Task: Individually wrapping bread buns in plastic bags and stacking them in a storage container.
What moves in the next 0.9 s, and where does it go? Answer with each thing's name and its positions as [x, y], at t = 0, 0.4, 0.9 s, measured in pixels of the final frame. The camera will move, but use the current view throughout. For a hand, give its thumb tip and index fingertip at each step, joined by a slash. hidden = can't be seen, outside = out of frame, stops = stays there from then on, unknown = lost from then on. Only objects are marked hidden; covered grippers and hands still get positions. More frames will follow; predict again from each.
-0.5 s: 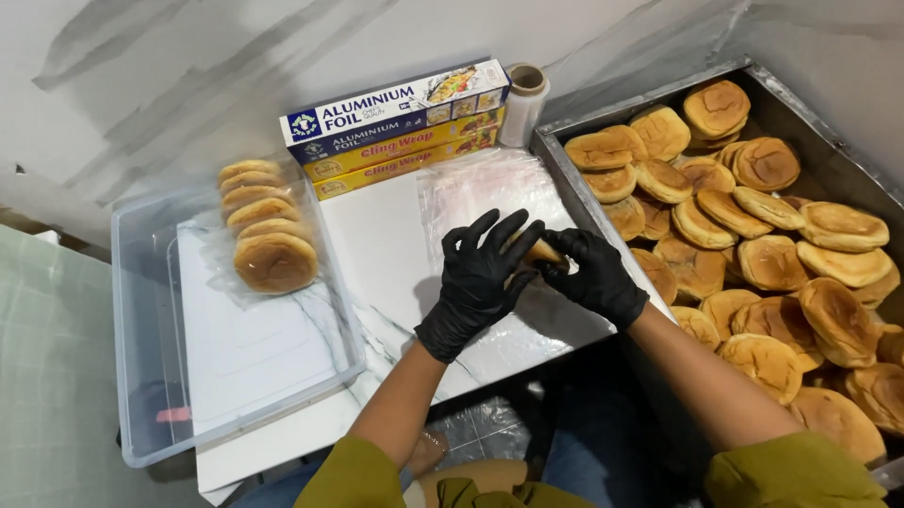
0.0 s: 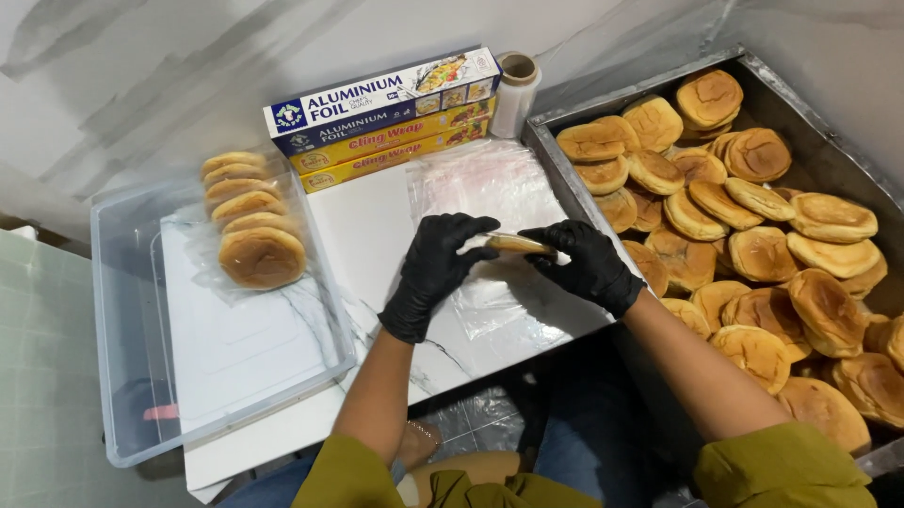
bread bun in clear plastic bag: [518, 246] [520, 240] [545, 248]
left hand: [501, 253]/[500, 221] [473, 228]/[468, 211] [509, 253]/[524, 245]

